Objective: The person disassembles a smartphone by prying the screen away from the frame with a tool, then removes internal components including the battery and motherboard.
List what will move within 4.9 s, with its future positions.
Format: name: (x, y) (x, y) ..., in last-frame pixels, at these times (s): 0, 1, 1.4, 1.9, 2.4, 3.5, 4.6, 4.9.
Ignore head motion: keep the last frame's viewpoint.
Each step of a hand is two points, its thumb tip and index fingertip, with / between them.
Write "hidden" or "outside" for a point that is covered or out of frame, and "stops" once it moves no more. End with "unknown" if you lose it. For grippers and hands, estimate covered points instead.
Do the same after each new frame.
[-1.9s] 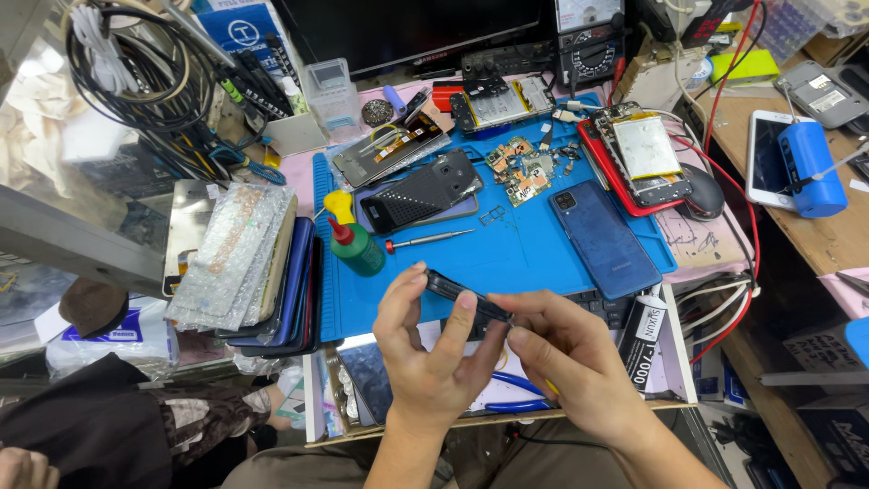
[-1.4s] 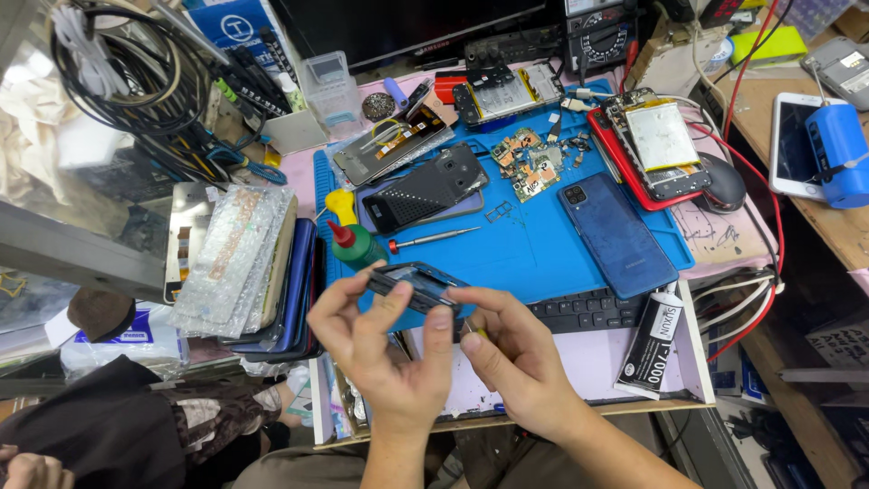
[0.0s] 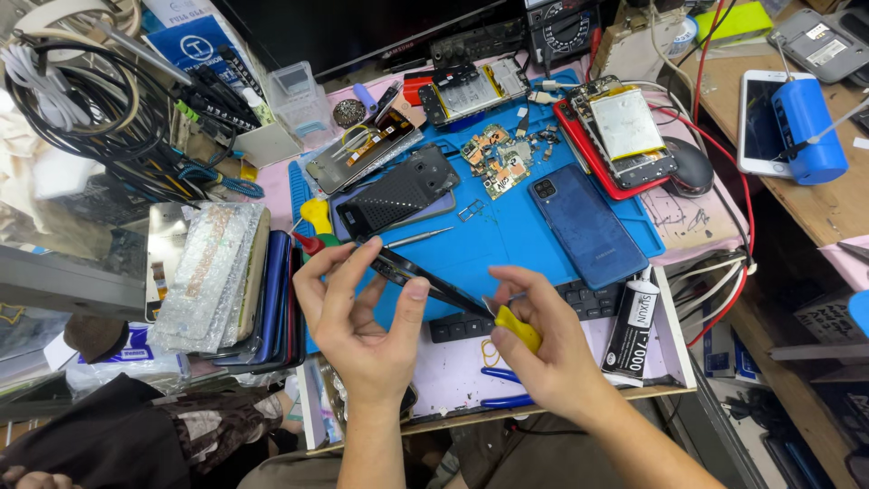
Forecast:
opened smartphone body with battery and orange strip: (428, 284) (462, 324) (472, 320) (495, 339) (471, 368) (461, 366) (464, 365) (469, 367)
black plastic phone mid-frame: (428, 284) (469, 317) (478, 314) (500, 330) (472, 368) stops
yellow-handled pry tool: (515, 327) (547, 356) (545, 349) (545, 346) (517, 364) (527, 373) (538, 372) (537, 376)
left hand: (422, 281)/(380, 245) (438, 395)/(368, 336) (449, 393)/(391, 340) (482, 426)/(438, 342) (498, 423)/(445, 306) (487, 407)/(458, 299) (496, 401)/(475, 313) (503, 413)/(481, 316)
right hand: (489, 337)/(493, 282) (529, 328)/(526, 292) (528, 331)/(523, 285) (520, 361)/(521, 257) (479, 401)/(477, 303) (491, 369)/(485, 344) (508, 353)/(501, 339) (504, 360)/(499, 347)

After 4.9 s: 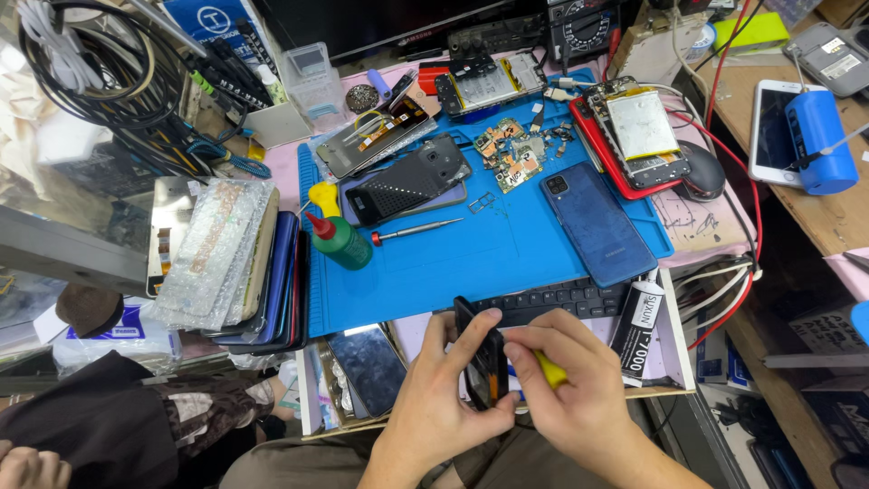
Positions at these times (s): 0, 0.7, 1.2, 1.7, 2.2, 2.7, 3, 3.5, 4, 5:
opened smartphone body with battery and orange strip: (479, 356) (468, 345) (460, 336) (463, 336) (479, 324) (489, 326) (488, 336) (493, 331) (489, 342) (500, 350)
black plastic phone mid-frame: (486, 356) (474, 342) (469, 332) (471, 333) (488, 324) (499, 328) (497, 339) (499, 328) (504, 338) (499, 348)
yellow-handled pry tool: (549, 367) (551, 358) (564, 382) (573, 379) (571, 366) (577, 341) (574, 354) (600, 336) (532, 379) hidden
left hand: (512, 402)/(494, 305) (482, 389)/(459, 278) (462, 385)/(461, 274) (458, 394)/(467, 274) (458, 366)/(485, 265) (461, 365)/(507, 275) (455, 366)/(506, 287) (494, 389)/(498, 252) (519, 371)/(486, 242) (469, 391)/(460, 248)
right hand: (516, 350)/(511, 336) (539, 322)/(525, 319) (533, 358)/(512, 341) (542, 366)/(520, 344) (541, 357)/(531, 344) (544, 324)/(539, 314) (541, 321)/(530, 315) (567, 355)/(575, 292) (507, 401)/(497, 308) (553, 338)/(510, 345)

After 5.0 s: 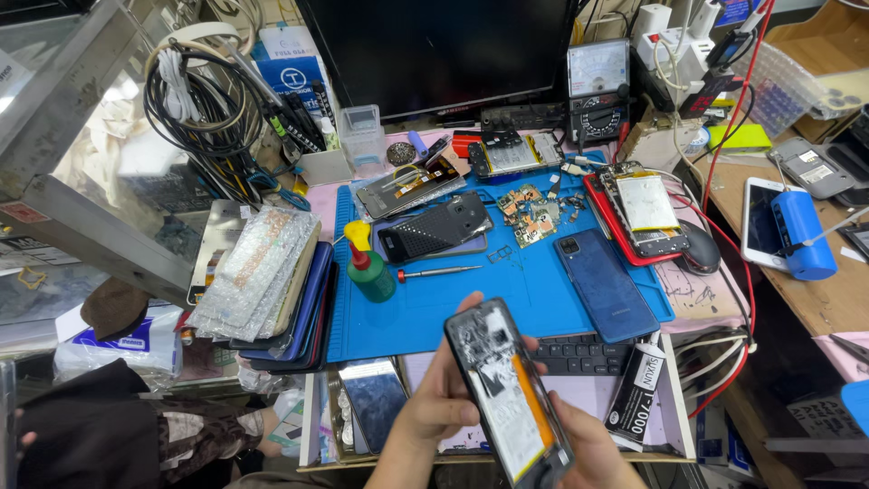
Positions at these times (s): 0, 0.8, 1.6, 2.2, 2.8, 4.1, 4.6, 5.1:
opened smartphone body with battery and orange strip: (506, 394) (480, 369) (483, 357) (480, 359) (483, 372) (462, 371) (475, 377) (476, 369)
black plastic phone mid-frame: (506, 391) (484, 369) (499, 357) (498, 357) (500, 370) (489, 360) (499, 359) (490, 365)
yellow-handled pry tool: hidden (533, 440) (539, 375) (523, 376) (533, 358) (535, 427) (538, 425) (541, 432)
left hand: (482, 420)/(481, 293) (495, 430)/(451, 294) (499, 416)/(466, 290) (500, 423)/(466, 297) (497, 443)/(478, 314) (487, 431)/(434, 302) (474, 410)/(434, 315) (465, 394)/(453, 341)
right hand: (556, 391)/(514, 395) (497, 452)/(493, 379) (510, 370)/(503, 351) (506, 385)/(505, 318) (507, 365)/(501, 334) (491, 459)/(498, 344) (496, 450)/(514, 359) (498, 458)/(522, 356)

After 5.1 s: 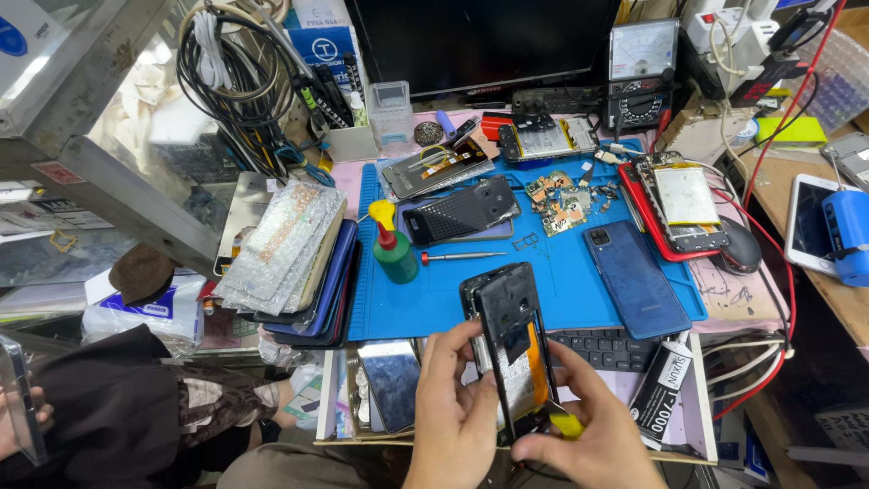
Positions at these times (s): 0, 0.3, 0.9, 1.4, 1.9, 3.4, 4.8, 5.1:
opened smartphone body with battery and orange strip: (502, 356) (521, 377) (527, 393) (523, 384) (534, 369) (552, 343) stops
black plastic phone mid-frame: (517, 353) (531, 373) (533, 390) (521, 380) (530, 385) (550, 357) (554, 338) (554, 339)
yellow-handled pry tool: (565, 424) (595, 406) (616, 407) (622, 395) (630, 410) (646, 394) stops
left hand: (491, 380)/(482, 326) (499, 384)/(487, 333) (467, 403)/(449, 290) (486, 441)/(490, 317) (489, 419)/(498, 355) (501, 394)/(496, 349) (513, 387)/(501, 312) (513, 386)/(499, 310)
right hand: (519, 447)/(549, 347) (561, 395)/(558, 382) (586, 399)/(579, 382) (583, 381)/(585, 360) (583, 411)/(599, 370) (609, 382)/(621, 360) (610, 380)/(623, 355) (611, 379)/(623, 353)

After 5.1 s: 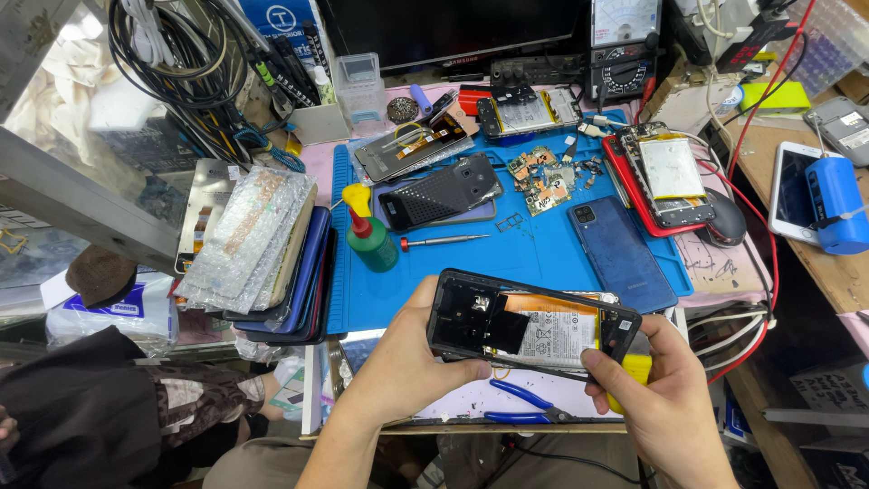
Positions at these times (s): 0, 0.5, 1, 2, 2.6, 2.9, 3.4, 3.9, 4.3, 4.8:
opened smartphone body with battery and orange strip: (530, 329) (527, 331) (526, 334) (513, 342) (451, 422) (438, 393) (451, 304) (466, 298) (482, 270) (463, 257)
black plastic phone mid-frame: (532, 326) (530, 328) (528, 329) (516, 331) (575, 249) (461, 203) (439, 193) stops
yellow-handled pry tool: (631, 375) (629, 376) (628, 378) (593, 388) (657, 316) (540, 229) (512, 176) (563, 247) (540, 317) (560, 263)
left hand: (493, 375)/(476, 295) (487, 377)/(473, 299) (486, 378)/(470, 303) (475, 381)/(454, 296) (406, 420)/(404, 378) (395, 430)/(382, 358) (420, 350)/(397, 265) (419, 299)/(409, 235) (462, 272)/(458, 242) (445, 257)/(463, 235)
right hand: (593, 359)/(605, 331) (589, 362)/(602, 332) (588, 364)/(601, 335) (571, 362)/(576, 341) (636, 272)/(633, 252) (516, 200)/(517, 182) (487, 177)/(498, 151) (534, 243)/(522, 234) (510, 297)/(506, 294) (548, 268)/(556, 220)

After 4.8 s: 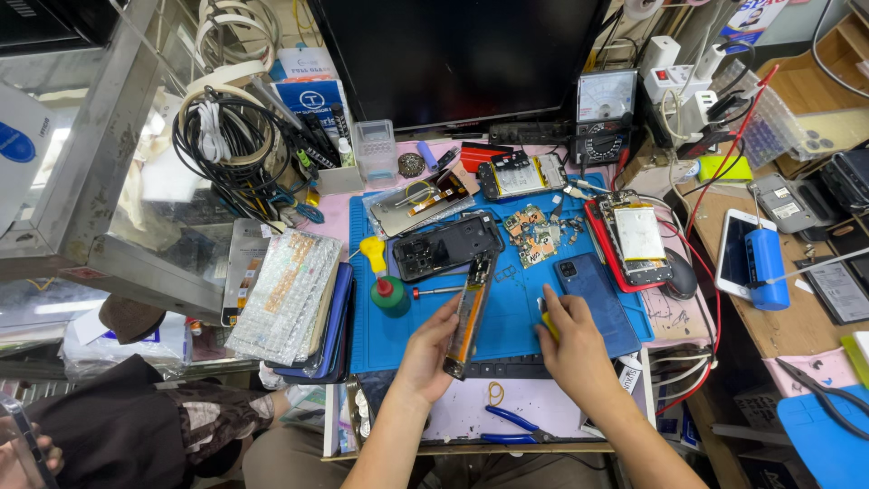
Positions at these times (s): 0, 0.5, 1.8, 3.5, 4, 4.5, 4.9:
opened smartphone body with battery and orange strip: (470, 315) (485, 320) (489, 348) (486, 350) stops
yellow-handled pry tool: (549, 322) (547, 307) hidden (548, 348) (548, 348) (568, 332) (590, 323)
left hand: (455, 317)/(470, 295) (473, 329)/(466, 299) (474, 353)/(483, 319) (470, 355)/(480, 318) (468, 353)/(476, 317) (468, 352)/(474, 316) (464, 351)/(476, 322)
right hand: (539, 329)/(546, 290) (544, 326)/(545, 309) (527, 347)/(528, 338) (531, 349)/(538, 346) outside (566, 358)/(563, 334) (583, 344)/(594, 324)

